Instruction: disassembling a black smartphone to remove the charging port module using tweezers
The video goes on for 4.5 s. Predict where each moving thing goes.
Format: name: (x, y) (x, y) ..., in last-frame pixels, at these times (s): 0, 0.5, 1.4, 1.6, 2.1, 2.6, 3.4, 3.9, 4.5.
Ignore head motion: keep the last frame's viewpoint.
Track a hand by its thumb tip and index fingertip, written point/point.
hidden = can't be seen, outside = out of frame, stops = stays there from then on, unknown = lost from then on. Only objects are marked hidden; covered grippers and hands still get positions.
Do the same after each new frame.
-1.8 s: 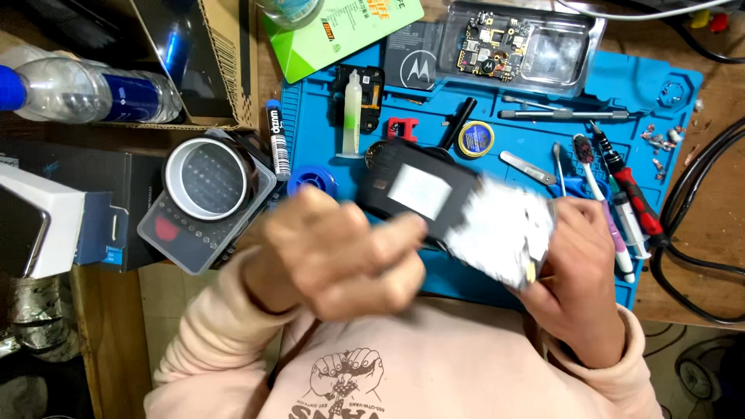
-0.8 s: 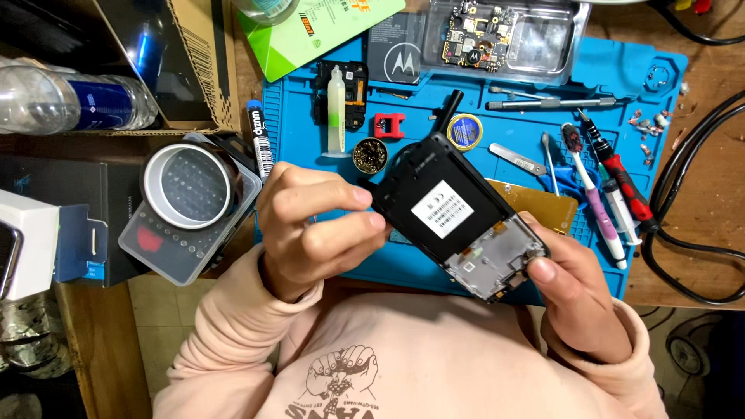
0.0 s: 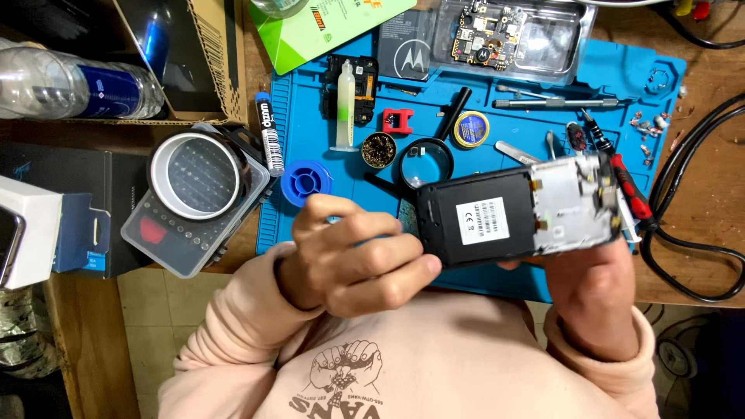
black smartphone frame: (518, 212) (521, 207) (493, 204) (489, 205) (500, 193) (468, 222) (431, 212) (444, 194) (445, 201)
small black plastic cover: (430, 226) (447, 277) (449, 292) (445, 291) (471, 275) (473, 307) (436, 284) hidden hidden
left hand: (420, 256)/(430, 262) (439, 293)/(465, 298) (461, 287)/(442, 256) (463, 281)/(439, 255) (463, 291)/(447, 213) (424, 203)/(465, 151) (387, 206)/(442, 124) (439, 238)/(451, 139) (445, 253)/(445, 143)
right hand: (596, 272)/(550, 192) (535, 267)/(462, 195) (486, 293)/(477, 194) (470, 293)/(482, 175) (499, 249)/(476, 193) (485, 262)/(449, 206) (463, 250)/(484, 216) (439, 263)/(478, 246) (447, 262)/(482, 247)

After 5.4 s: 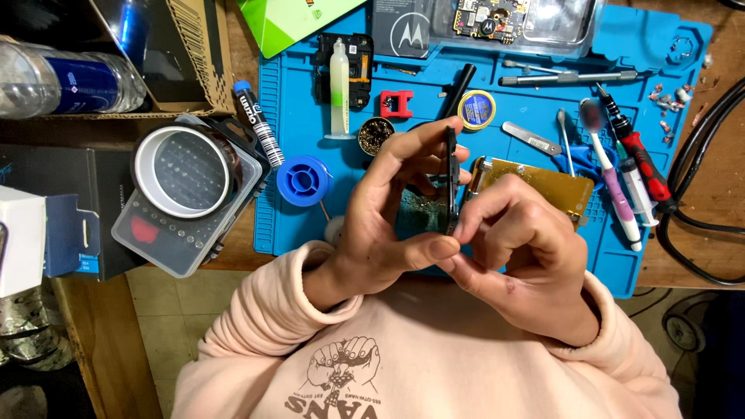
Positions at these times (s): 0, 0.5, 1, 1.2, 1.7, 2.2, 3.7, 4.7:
black smartphone frame: (451, 189) (416, 194) (407, 191) (405, 189) (399, 187) (410, 196) (445, 182) (391, 162)
small black plastic cover: hidden (412, 275) (395, 273) (395, 274) (386, 274) (395, 282) (415, 284) (493, 183)
left hand: (451, 242)/(449, 126) (370, 151)/(455, 123) (364, 141)/(439, 114) (362, 135)/(444, 124) (345, 135)/(445, 119) (352, 144)/(449, 95) (390, 235)/(474, 131) (329, 117)/(418, 65)
right hand: (442, 253)/(489, 265) (445, 273)/(480, 264) (412, 278)/(431, 265) (419, 290)/(448, 245) (429, 287)/(473, 261) (440, 301)/(490, 281) (439, 260)/(445, 275) (508, 171)/(522, 174)

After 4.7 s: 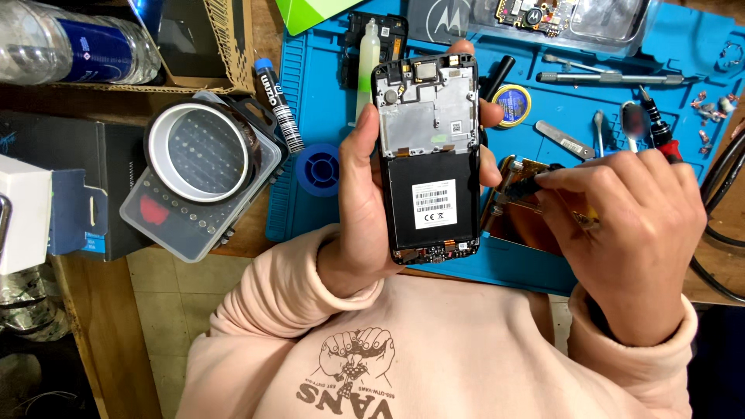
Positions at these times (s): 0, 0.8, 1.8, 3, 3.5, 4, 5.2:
black smartphone frame: (428, 158) (428, 158) (432, 162) (420, 154) (420, 156) (416, 153) (362, 143)
small black plastic cover: (526, 186) (528, 149) stops
left hand: (369, 106)/(466, 55) (369, 107)/(476, 108) (378, 140)/(485, 117) (359, 107)/(474, 106) (359, 106)/(472, 104) (358, 104)/(464, 96) (286, 108)/(391, 76)
right hand: (539, 174)/(555, 178) (482, 261)/(505, 233) (455, 253)/(459, 253) (524, 218)/(537, 222) (515, 207)/(528, 218) (510, 232)/(524, 237) (443, 249)/(471, 241)

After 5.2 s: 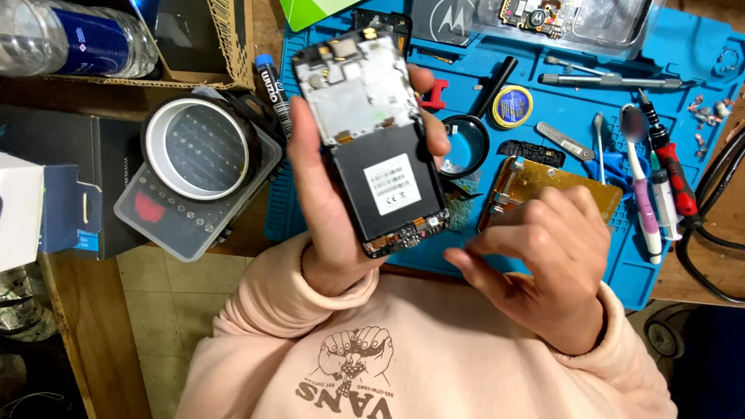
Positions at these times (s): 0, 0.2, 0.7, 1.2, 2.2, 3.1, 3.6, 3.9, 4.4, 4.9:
black smartphone frame: (370, 142) (402, 156) (408, 163) (408, 181) (416, 185) (403, 180) (419, 173) (444, 179) (452, 183) (453, 182)
left hand: (293, 105)/(401, 75) (334, 110)/(440, 99) (338, 124)/(463, 120) (352, 146)/(425, 65) (384, 187)/(413, 75) (360, 175)/(401, 72) (368, 131)/(436, 67) (413, 127)/(473, 83) (431, 135)/(482, 92) (428, 125)/(486, 91)
right hand: (449, 250)/(476, 242) (445, 263)/(472, 241) (465, 259)/(498, 246) (462, 254)/(500, 266) (467, 236)/(479, 257) (453, 245)/(478, 262) (457, 267)/(488, 283) (453, 273)/(472, 287) (463, 266)/(474, 274) (458, 273)/(468, 279)

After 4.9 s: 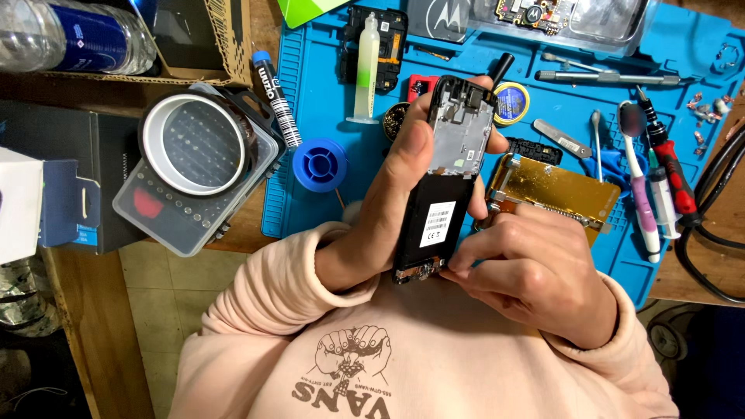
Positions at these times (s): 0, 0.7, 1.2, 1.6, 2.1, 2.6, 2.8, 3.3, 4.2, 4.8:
black smartphone frame: (447, 179) (460, 191) (456, 183) (461, 187) (451, 177) (460, 184) (455, 179) (437, 185) (441, 199) (433, 192)
left hand: (420, 122)/(480, 89) (444, 151)/(505, 106) (434, 134)/(492, 100) (437, 141)/(496, 99) (419, 116)/(485, 87) (445, 130)/(499, 127) (429, 117)/(505, 132) (389, 150)/(454, 77) (410, 202)/(444, 94) (388, 187)/(437, 83)
right hand: (453, 270)/(463, 277) (455, 278)/(461, 280) (462, 274)/(462, 279) (458, 271)/(465, 280) (466, 266)/(481, 283) (473, 289)/(467, 297) (471, 283)/(473, 299) (470, 256)/(492, 263) (468, 235)/(473, 258) (465, 255)/(497, 254)

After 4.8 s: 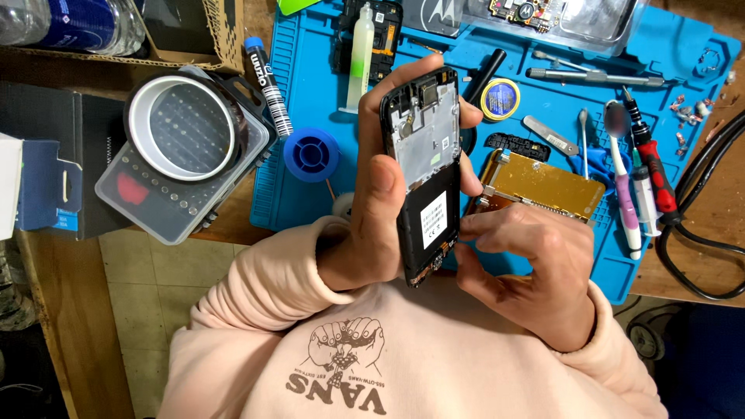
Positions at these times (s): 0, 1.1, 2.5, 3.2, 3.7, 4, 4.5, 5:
black smartphone frame: (424, 177) (426, 181) (431, 172) (432, 170) (423, 168) (413, 161) (404, 165) (378, 222)
left hand: (380, 167)/(430, 69) (393, 183)/(425, 78) (392, 130)/(444, 71) (397, 130)/(442, 76) (376, 129)/(435, 66) (352, 134)/(423, 51) (341, 172)/(398, 63) (323, 314)/(305, 170)
right hand: (454, 245)/(485, 243) (460, 234)/(464, 246) (450, 248)/(480, 251) (445, 260)/(450, 245) (478, 234)/(475, 236) (456, 248)/(485, 245) (449, 255)/(484, 238) (439, 272)/(474, 284)

